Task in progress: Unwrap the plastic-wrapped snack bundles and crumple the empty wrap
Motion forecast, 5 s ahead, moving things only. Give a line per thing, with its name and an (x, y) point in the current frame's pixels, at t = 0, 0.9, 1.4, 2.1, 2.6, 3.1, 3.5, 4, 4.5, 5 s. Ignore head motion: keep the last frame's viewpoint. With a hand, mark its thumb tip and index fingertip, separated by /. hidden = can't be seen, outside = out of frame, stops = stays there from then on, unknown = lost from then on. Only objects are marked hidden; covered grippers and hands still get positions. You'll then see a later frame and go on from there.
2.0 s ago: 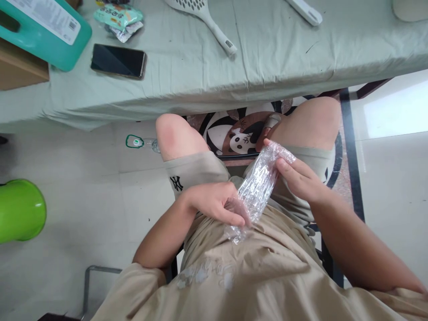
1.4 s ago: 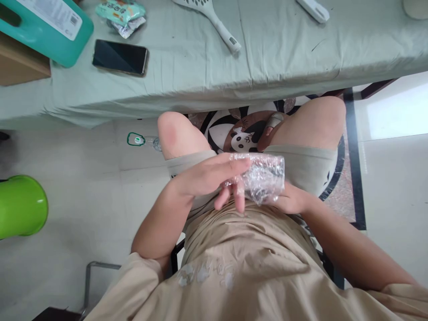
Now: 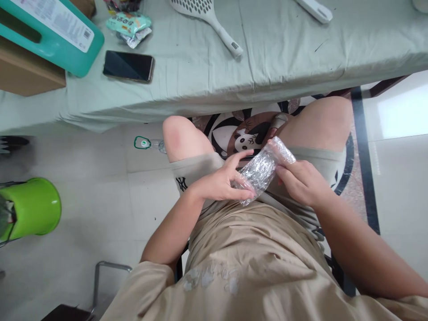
clear plastic wrap: (263, 169) (255, 175) (264, 168) (257, 180) (260, 166) (254, 176) (250, 171) stops
left hand: (256, 198)/(253, 194) (247, 153)/(257, 169) (251, 192)/(252, 189) (255, 203)/(269, 156) (258, 197)/(265, 164) (256, 189)/(254, 174) (258, 180)/(253, 168) (256, 173)/(254, 166) (256, 175)/(252, 163) (256, 177)/(253, 172)
right hand: (276, 167)/(266, 171) (264, 191)/(251, 192) (270, 179)/(266, 181) (265, 181)/(251, 170) (267, 187)/(253, 184) (268, 186)/(256, 186) (256, 184)/(256, 164) (264, 172)/(261, 171) (252, 174)/(255, 161) (251, 171)/(252, 172)

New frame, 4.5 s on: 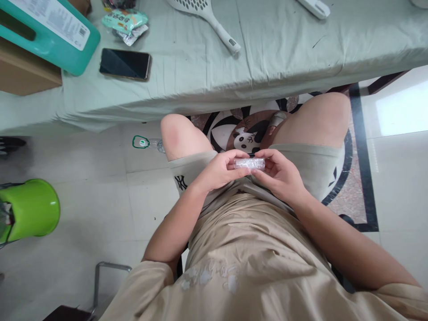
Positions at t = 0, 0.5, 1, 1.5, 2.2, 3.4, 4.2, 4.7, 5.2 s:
clear plastic wrap: (249, 164) (250, 166) (249, 167) (248, 156) (253, 72) outside stops
green and brown snack packets: (126, 24) (126, 24) (126, 24) (126, 24) (126, 24) (126, 24) (126, 24) (126, 24) (119, 16)
left hand: (254, 172)/(250, 160) (255, 174)/(251, 169) (253, 166)/(246, 168) (249, 159)/(245, 158) (252, 59)/(245, 67) outside outside (107, 7)/(100, 0) (97, 6)/outside
right hand: (251, 171)/(253, 158) (249, 168)/(251, 169) (251, 164)/(247, 169) (246, 155)/(248, 157) (243, 67)/(247, 76) outside outside (139, 29)/(121, 10) (126, 31)/(114, 12)

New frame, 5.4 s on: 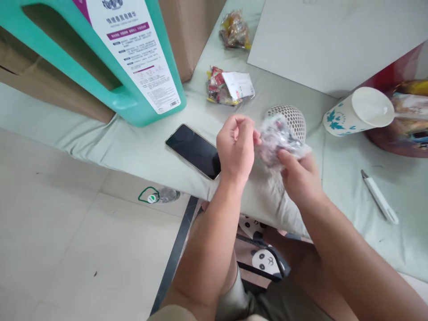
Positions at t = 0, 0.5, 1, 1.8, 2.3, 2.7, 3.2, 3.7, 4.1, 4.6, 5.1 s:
green and brown snack packets: (281, 143) (355, 173) (345, 160) (351, 156) (364, 164) (350, 153) (334, 139) (316, 126) (339, 145) (340, 144) (335, 153)
clear plastic wrap: (281, 143) (379, 174) (366, 162) (376, 159) (390, 168) (372, 155) (352, 141) (329, 128) (359, 147) (360, 147) (354, 155)
white utility knife: (380, 197) (380, 197) (371, 190) (380, 196) (388, 194) (376, 189) (362, 187) (373, 193) (375, 187) (404, 195) (404, 195)
white slotted spoon: (292, 125) (292, 125) (292, 125) (292, 125) (292, 125) (292, 125) (292, 125) (292, 125) (292, 125) (279, 129) (290, 134)
left hand: (250, 117)/(253, 128) (385, 186)/(346, 160) (368, 168)/(336, 147) (377, 168)/(346, 143) (389, 175)/(359, 154) unknown
right hand: (274, 149)/(268, 142) (366, 194)/(354, 175) (371, 194)/(372, 188) (382, 196)/(358, 194) (387, 193)/(342, 195) (358, 188)/(338, 199) (338, 190)/(328, 200) (343, 195)/(331, 202) (363, 187)/(362, 180) (301, 201)/(299, 198) (342, 189)/(345, 184)

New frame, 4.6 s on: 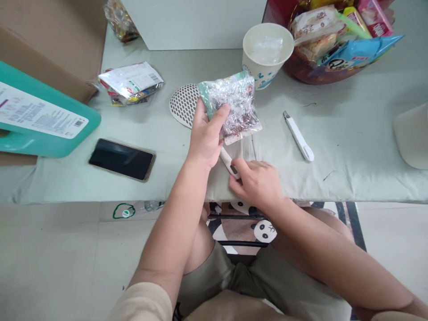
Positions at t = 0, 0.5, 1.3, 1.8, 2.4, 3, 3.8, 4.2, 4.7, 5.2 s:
green and brown snack packets: (231, 107) (232, 117) (250, 145) (240, 130) (228, 121) (242, 134) (238, 121) (238, 127) (249, 150) (248, 145)
clear plastic wrap: (232, 105) (234, 115) (259, 141) (244, 114) (229, 113) (242, 123) (246, 108) (247, 110) (263, 138) (264, 129)
left hand: (232, 99)/(222, 91) (230, 106)/(227, 101) (263, 135)/(256, 128) (242, 125)/(237, 115) (223, 108)/(223, 107) (240, 111)/(235, 114) (233, 114)/(224, 105) (233, 116)/(224, 113) (247, 140)/(247, 128) (237, 128)/(236, 110)
right hand: (234, 174)/(235, 171) (246, 152)/(245, 146) (291, 122)/(285, 123) (277, 131)/(278, 126) (256, 155)/(252, 157) (249, 154)/(256, 153) (275, 138)/(276, 146) (287, 127)/(290, 139) (274, 128)/(277, 137) (306, 126)/(313, 119)

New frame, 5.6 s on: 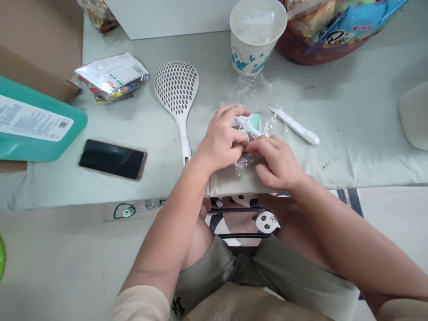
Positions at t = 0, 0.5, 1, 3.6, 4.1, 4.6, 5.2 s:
clear plastic wrap: (250, 125) (261, 112) (262, 108) (256, 127) (253, 124) (248, 131) (248, 128)
left hand: (238, 144)/(243, 152) (240, 154)/(245, 164) (252, 168)/(253, 171) (226, 122)/(214, 134) (204, 112)/(207, 112) (207, 114)/(206, 102) (208, 118)/(217, 108)
right hand: (259, 168)/(246, 157) (278, 144)/(275, 140) (287, 134)/(284, 136) (268, 163)/(258, 153) (269, 162)/(258, 153) (269, 164)/(259, 155) (275, 112)/(272, 97)

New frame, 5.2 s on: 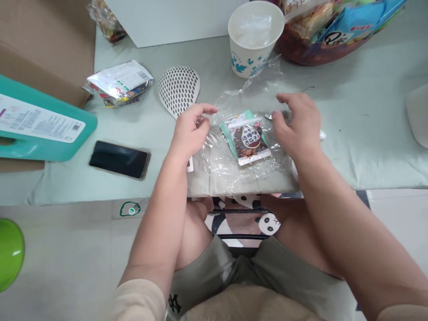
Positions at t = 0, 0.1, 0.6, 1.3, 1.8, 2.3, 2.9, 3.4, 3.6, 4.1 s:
green and brown snack packets: (247, 138) (247, 138) (247, 138) (247, 138) (245, 137) (245, 138) (312, 98) outside outside outside
left hand: (207, 119)/(217, 110) (207, 117)/(213, 107) (197, 116)/(197, 104) (185, 108)/(185, 104) (233, 142)/(237, 116) (233, 145)/(237, 108) (240, 140)/(234, 107) (238, 136)/(234, 108) (239, 136)/(235, 108) (240, 137)/(236, 111)
right hand: (274, 114)/(270, 98) (278, 112)/(276, 96) (291, 106)/(285, 91) (303, 105)/(305, 87) (247, 134)/(253, 115) (244, 137)/(250, 119) (312, 96)/(322, 88) outside (325, 8)/outside (319, 26)/outside

